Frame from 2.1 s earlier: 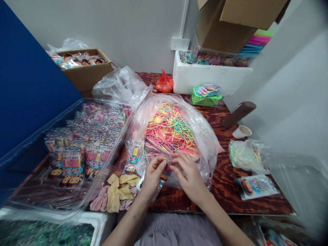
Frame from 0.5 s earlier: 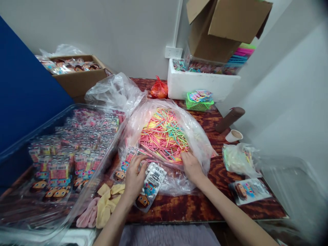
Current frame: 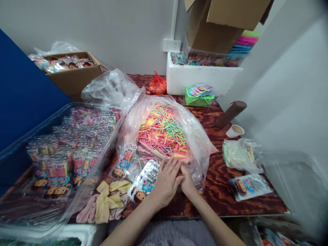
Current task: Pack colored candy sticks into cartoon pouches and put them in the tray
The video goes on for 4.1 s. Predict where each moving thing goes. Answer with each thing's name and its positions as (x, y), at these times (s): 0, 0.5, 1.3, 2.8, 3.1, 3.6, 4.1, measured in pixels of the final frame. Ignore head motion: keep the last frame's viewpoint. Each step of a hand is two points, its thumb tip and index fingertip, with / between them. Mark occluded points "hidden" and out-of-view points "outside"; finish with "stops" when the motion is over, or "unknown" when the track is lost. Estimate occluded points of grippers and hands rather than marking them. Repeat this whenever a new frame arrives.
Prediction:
clear cartoon-printed pouch: (146, 182) (146, 182) (150, 179) (151, 181) (154, 180) (155, 180) (153, 182)
bunch of mostly pink candy sticks: hidden (176, 171) (177, 154) (176, 169) (180, 152) (175, 157) (166, 163)
left hand: (183, 179)/(185, 162) (151, 174)/(146, 163) (147, 172)/(147, 166) (148, 166)/(151, 168) (157, 170)/(160, 172) (158, 171)/(161, 171) (157, 171)/(160, 168)
right hand: (175, 170)/(171, 165) (174, 171)/(170, 173) (178, 158)/(174, 158) (172, 169)/(168, 171) (181, 147)/(179, 147) (175, 152)/(174, 153) (161, 167)/(158, 159)

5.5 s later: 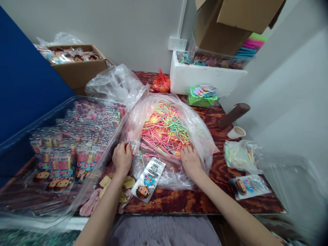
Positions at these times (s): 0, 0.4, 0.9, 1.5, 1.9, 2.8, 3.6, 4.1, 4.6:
clear cartoon-printed pouch: (149, 180) (149, 180) (149, 180) (149, 180) (149, 180) (156, 177) (159, 176) (151, 178) (144, 180)
bunch of pink and yellow candy sticks: hidden hidden hidden hidden (179, 165) (179, 170) (178, 170) (177, 158) (176, 144)
left hand: (129, 144)/(130, 144) (135, 152)/(134, 147) (165, 158)/(167, 153) (163, 163)/(166, 159) (167, 167)/(169, 158) (153, 165)/(149, 163) (152, 162)/(155, 163) (150, 162)/(152, 165) (153, 165)/(156, 167)
right hand: (184, 155)/(182, 155) (184, 157)/(182, 157) (185, 155)/(182, 158) (181, 161)/(180, 162) (177, 165)/(175, 165) (176, 170)/(173, 172) (176, 170)/(173, 172) (173, 154)/(170, 155) (170, 143)/(169, 147)

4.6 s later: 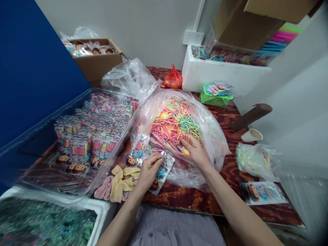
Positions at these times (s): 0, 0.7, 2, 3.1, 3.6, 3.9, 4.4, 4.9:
clear cartoon-printed pouch: (160, 172) (169, 171) (169, 170) (168, 170) (141, 150) stops
bunch of pink and yellow candy sticks: (188, 141) (186, 153) (176, 160) hidden hidden hidden hidden hidden
left hand: (163, 160)/(165, 162) (172, 165)/(174, 166) (172, 163)/(175, 159) (168, 158)/(171, 161) (143, 147)/(142, 149) (142, 139)/(141, 143) (145, 149)/(142, 141) (145, 155)/(142, 146)
right hand: (181, 140)/(180, 143) (185, 149)/(181, 151) (182, 166)/(173, 162) (175, 165)/(170, 165) (193, 154)/(189, 154) (193, 155)/(190, 153) (194, 154)/(189, 154) (193, 152)/(189, 152)

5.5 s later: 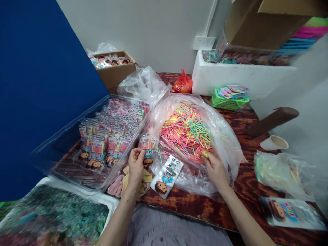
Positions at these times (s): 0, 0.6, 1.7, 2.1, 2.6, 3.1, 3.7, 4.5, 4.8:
bunch of mostly yellow candy sticks: (205, 155) (207, 154) (199, 175) (199, 175) (198, 175) (198, 174) (198, 174) hidden hidden
left hand: (143, 151)/(142, 152) (149, 154)/(142, 144) (176, 165)/(174, 155) (170, 161)/(168, 156) (167, 160)/(170, 156) (165, 155)/(164, 155) (166, 160)/(168, 161) (169, 164)/(171, 166) (170, 164)/(172, 166)
right hand: (203, 157)/(199, 155) (205, 156)/(201, 155) (196, 174)/(192, 174) (196, 174)/(191, 174) (195, 174)/(191, 174) (195, 174)/(191, 174) (195, 173)/(191, 174) (200, 155)/(196, 155) (197, 156)/(194, 155)

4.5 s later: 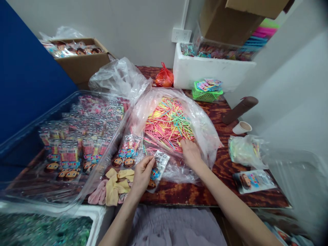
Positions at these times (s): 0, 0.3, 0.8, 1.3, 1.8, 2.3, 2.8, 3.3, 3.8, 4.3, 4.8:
clear cartoon-printed pouch: (156, 172) (156, 172) (162, 170) (161, 171) (159, 176) (160, 170) (159, 167) (134, 156) (132, 147) (127, 152) (127, 152)
bunch of mostly yellow candy sticks: hidden hidden (185, 142) (175, 154) (170, 158) (163, 166) hidden hidden hidden hidden hidden
left hand: (155, 160)/(157, 161) (155, 161)/(158, 162) (162, 163)/(165, 165) (161, 163)/(164, 163) (161, 166)/(163, 164) (161, 159)/(162, 158) (159, 155)/(162, 156) (133, 147)/(137, 149) (136, 154)/(139, 143) (153, 153)/(154, 147) (152, 154)/(154, 149)
right hand: (184, 147)/(181, 147) (182, 148)/(179, 148) (182, 139)/(180, 139) (173, 153)/(171, 156) (165, 162)/(161, 155) (168, 156)/(163, 160) (167, 157)/(162, 158) (176, 150)/(172, 144) (190, 153)/(181, 150) (185, 150)/(182, 150) (185, 149)/(182, 150)

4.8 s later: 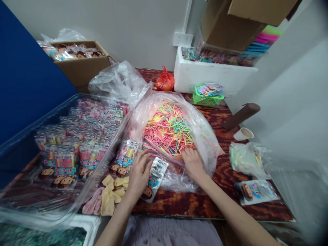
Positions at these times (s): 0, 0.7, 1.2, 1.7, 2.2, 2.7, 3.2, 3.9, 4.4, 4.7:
bunch of pink and orange candy sticks: hidden (186, 147) (183, 159) (181, 171) (182, 165) (189, 155) (187, 164) (184, 166) (185, 167) (190, 153)
left hand: (151, 161)/(153, 156) (156, 162)/(159, 158) (187, 182)/(190, 163) (157, 170)/(151, 159) (154, 165)/(154, 169) (150, 163)/(152, 163) (151, 165)/(155, 163) (149, 161)/(150, 161) (152, 160)/(152, 161) (156, 166)/(159, 167)
right hand: (185, 156)/(182, 156) (182, 150)/(181, 151) (179, 173)/(173, 167) (177, 171)/(173, 172) (180, 167)/(175, 163) (186, 156)/(180, 155) (181, 163)/(176, 163) (179, 165)/(174, 165) (180, 167)/(174, 166) (189, 150)/(186, 150)

